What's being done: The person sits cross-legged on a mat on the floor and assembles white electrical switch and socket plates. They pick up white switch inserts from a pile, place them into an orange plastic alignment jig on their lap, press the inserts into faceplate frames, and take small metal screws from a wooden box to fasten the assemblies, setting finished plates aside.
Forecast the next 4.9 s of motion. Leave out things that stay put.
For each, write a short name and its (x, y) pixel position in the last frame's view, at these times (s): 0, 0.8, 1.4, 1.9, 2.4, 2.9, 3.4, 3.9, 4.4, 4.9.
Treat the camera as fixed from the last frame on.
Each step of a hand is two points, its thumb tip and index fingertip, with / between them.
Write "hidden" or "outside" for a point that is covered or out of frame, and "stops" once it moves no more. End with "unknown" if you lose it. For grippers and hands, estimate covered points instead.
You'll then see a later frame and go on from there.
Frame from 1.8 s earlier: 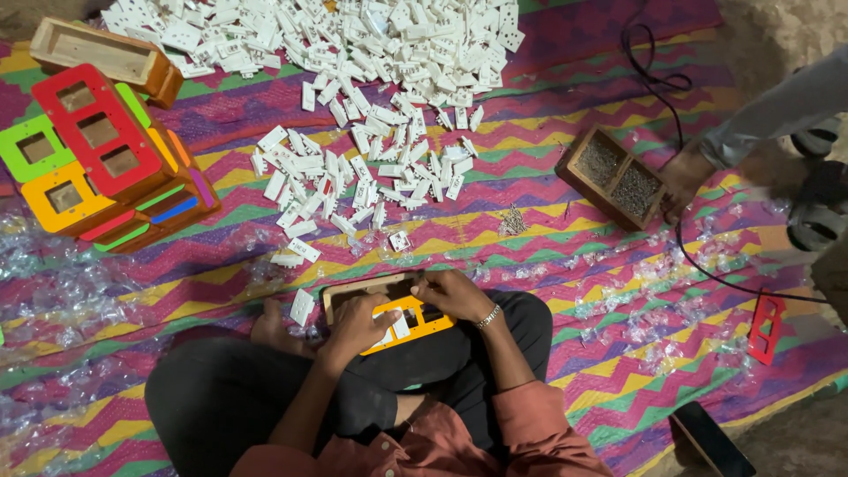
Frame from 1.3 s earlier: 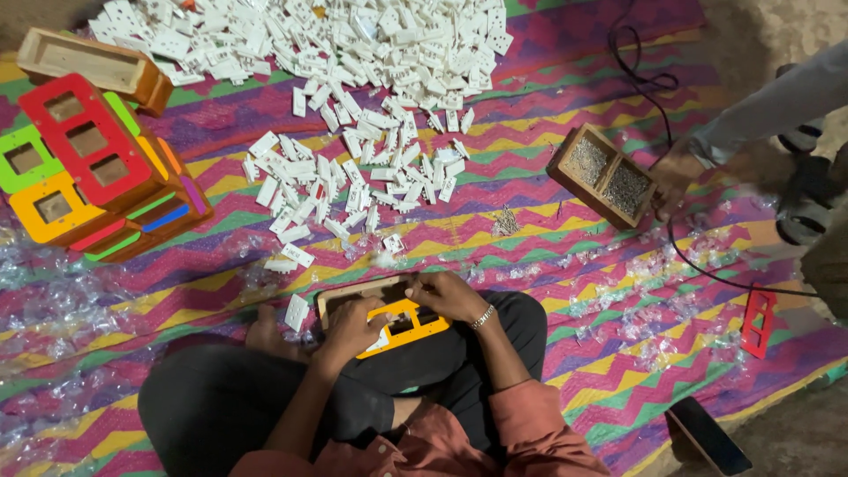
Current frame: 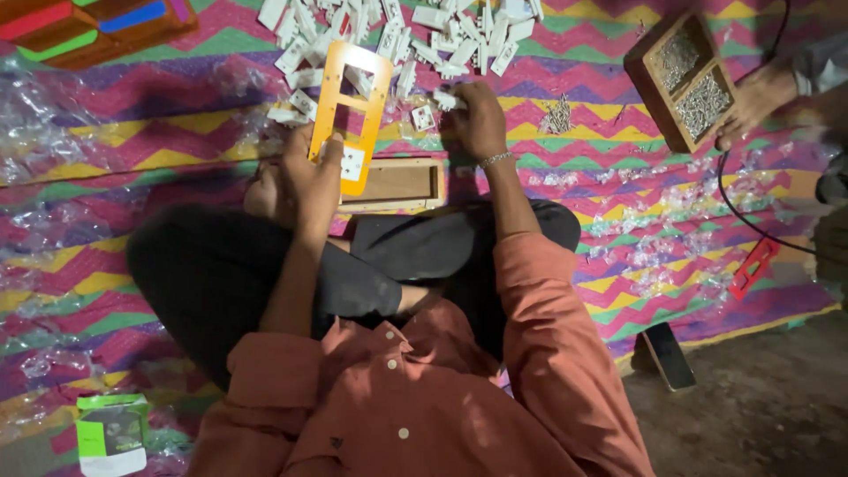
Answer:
orange faceplate with white socket: (350, 119) (359, 121) (408, 175) (411, 190) (403, 201) (407, 215) (400, 208) (397, 196) (406, 188) (407, 192)
white switch insert: (447, 99) (477, 90) (398, 179) (406, 192) (405, 199) (400, 211) (396, 206) (387, 199) stops
left hand: (336, 141)/(329, 130) (345, 145)/(333, 124) (392, 170)/(385, 152) (395, 185)/(393, 170) (381, 191)/(377, 180) (402, 216)/(390, 186) (399, 210)/(386, 185) (395, 212)/(389, 180) (406, 201)/(402, 162) (405, 211)/(402, 164)
right hand: (451, 109)/(451, 87) (471, 98)/(476, 96) (404, 192)/(405, 176) (402, 199)/(411, 189) (393, 212)/(410, 196) (548, 108)/(557, 93) (549, 101)/(551, 96) (552, 112)/(560, 99) (566, 105)/(576, 97) (569, 103)/(580, 95)

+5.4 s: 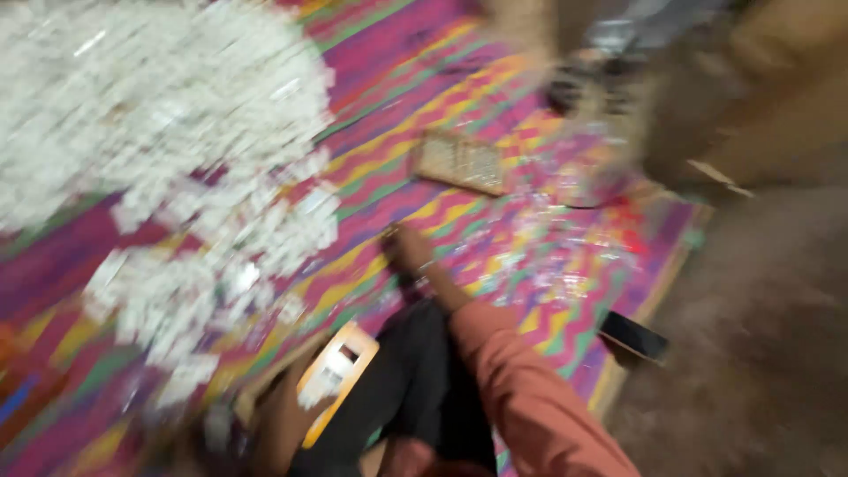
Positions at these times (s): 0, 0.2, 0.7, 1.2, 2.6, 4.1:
orange faceplate with white socket: (337, 382) (338, 376) (335, 378) (335, 378) (318, 362) (327, 379)
white switch insert: (327, 382) (332, 378) (332, 377) (331, 378) (312, 370) (325, 383)
left hand: (333, 396)/(307, 351) (346, 397)/(317, 358) (345, 396)/(314, 363) (342, 398)/(312, 363) (326, 380)/(295, 365) (329, 394)/(308, 369)
right hand: (385, 246)/(384, 238) (388, 241)/(387, 229) (379, 241)/(382, 235) (379, 242)/(381, 235) (318, 357)/(314, 352) (321, 387)/(314, 366)

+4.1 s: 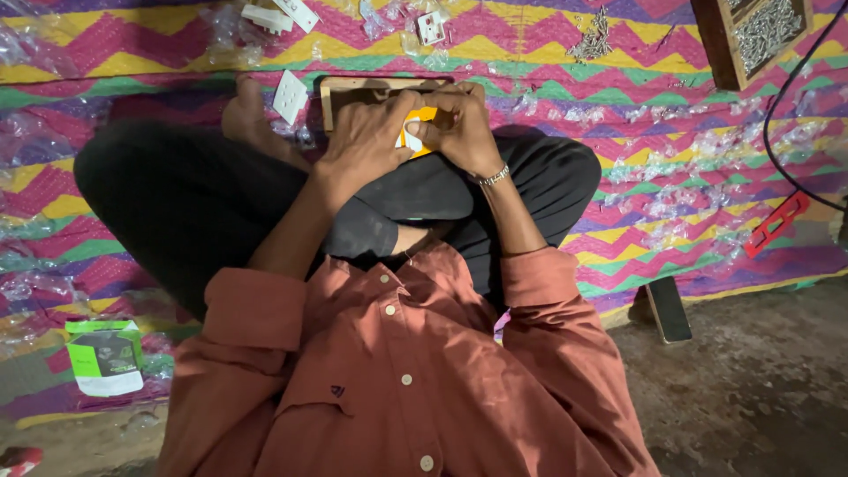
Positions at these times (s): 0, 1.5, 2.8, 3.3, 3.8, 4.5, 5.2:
orange faceplate with white socket: (417, 130) (405, 138) (415, 107) (415, 108) (412, 109) (415, 99) (428, 91)
white switch insert: (413, 133) (417, 137) (412, 111) (411, 111) (410, 113) (416, 101) (434, 84)
left hand: (409, 146)/(408, 104) (411, 134)/(395, 132) (400, 110)/(392, 104) (401, 110)/(391, 104) (399, 116)/(391, 106) (407, 98)/(398, 85) (400, 91)/(403, 93)
right hand: (408, 133)/(414, 105) (413, 133)/(423, 107) (575, 81)/(583, 79) unknown

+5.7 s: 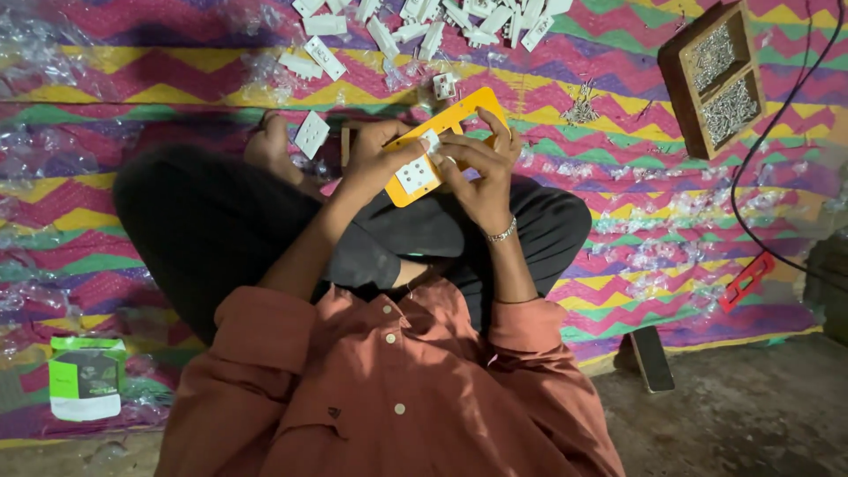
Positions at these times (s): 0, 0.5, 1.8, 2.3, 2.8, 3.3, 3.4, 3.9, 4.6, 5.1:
orange faceplate with white socket: (443, 146) (435, 165) (416, 187) (416, 184) (418, 186) (434, 149) (430, 152) (426, 159) (426, 156) (423, 152)
white switch insert: (432, 142) (435, 168) (426, 185) (426, 184) (426, 185) (438, 153) (436, 154) (435, 161) (427, 157) (424, 152)
left hand: (421, 145)/(422, 141) (427, 160)/(421, 156) (421, 172)/(413, 163) (421, 171)/(413, 162) (418, 174)/(412, 165) (428, 161)/(414, 109) (427, 164)/(411, 103) (427, 169)/(403, 97) (418, 178)/(413, 107) (414, 173)/(408, 100)
right hand: (442, 160)/(444, 148) (444, 166)/(443, 153) (428, 172)/(430, 155) (430, 170)/(430, 153) (427, 168)/(425, 156) (452, 143)/(453, 134) (447, 141)/(446, 131) (451, 148)/(445, 136) (442, 152)/(440, 146) (433, 145)/(431, 136)

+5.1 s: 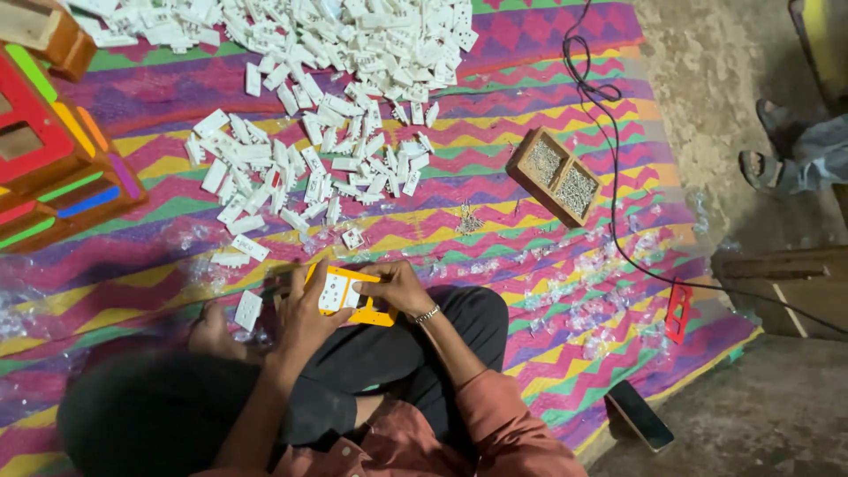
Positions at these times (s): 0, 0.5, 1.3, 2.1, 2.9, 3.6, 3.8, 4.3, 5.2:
orange faceplate with white socket: (351, 294) (353, 294) (350, 302) (339, 305) (349, 305) (252, 266) (264, 270) (276, 273) (313, 272)
white switch insert: (352, 294) (353, 295) (355, 305) (343, 306) (350, 305) (266, 275) (275, 280) (287, 285) (321, 284)
left hand: (349, 314)/(325, 258) (352, 312)/(327, 257) (338, 311)/(350, 283) (342, 305)/(339, 286) (336, 310)/(354, 284) (277, 281)/(258, 261) (300, 292)/(275, 260) (305, 292)/(288, 268) (337, 292)/(336, 283)
right hand: (358, 286)/(355, 279) (357, 282)/(359, 279) (362, 288)/(361, 288) (349, 293)/(347, 290) (360, 287)/(357, 290) (483, 223)/(484, 217) (464, 214)/(468, 209) (447, 211)/(455, 211) (340, 283)/(339, 275)

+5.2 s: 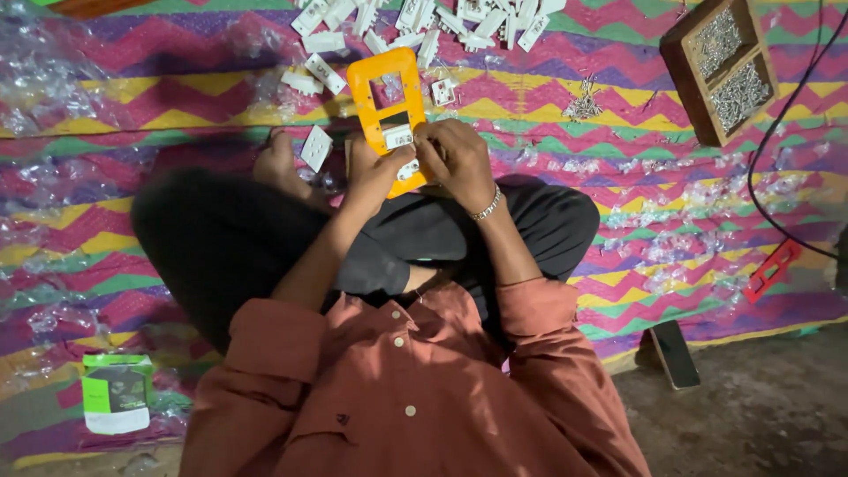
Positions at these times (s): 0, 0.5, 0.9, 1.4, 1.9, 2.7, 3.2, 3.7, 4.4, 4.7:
orange faceplate with white socket: (392, 119) (389, 119) (384, 117) (386, 115) (417, 136) (418, 125) (412, 125) (408, 117) (416, 115) (417, 115)
left hand: (412, 150)/(413, 139) (412, 148)/(413, 138) (409, 145)/(410, 133) (409, 145)/(409, 133) (405, 145)/(405, 124) (405, 136)/(404, 114) (403, 138)/(399, 115) (398, 134)/(398, 115) stops
right hand: (421, 141)/(423, 132) (419, 147)/(424, 141) (429, 151)/(423, 133) (434, 155)/(427, 125) (428, 137)/(425, 137) (426, 125)/(417, 135) (424, 125)/(414, 132) (417, 131)/(415, 122) (416, 127)/(419, 126) (410, 133)/(415, 127)

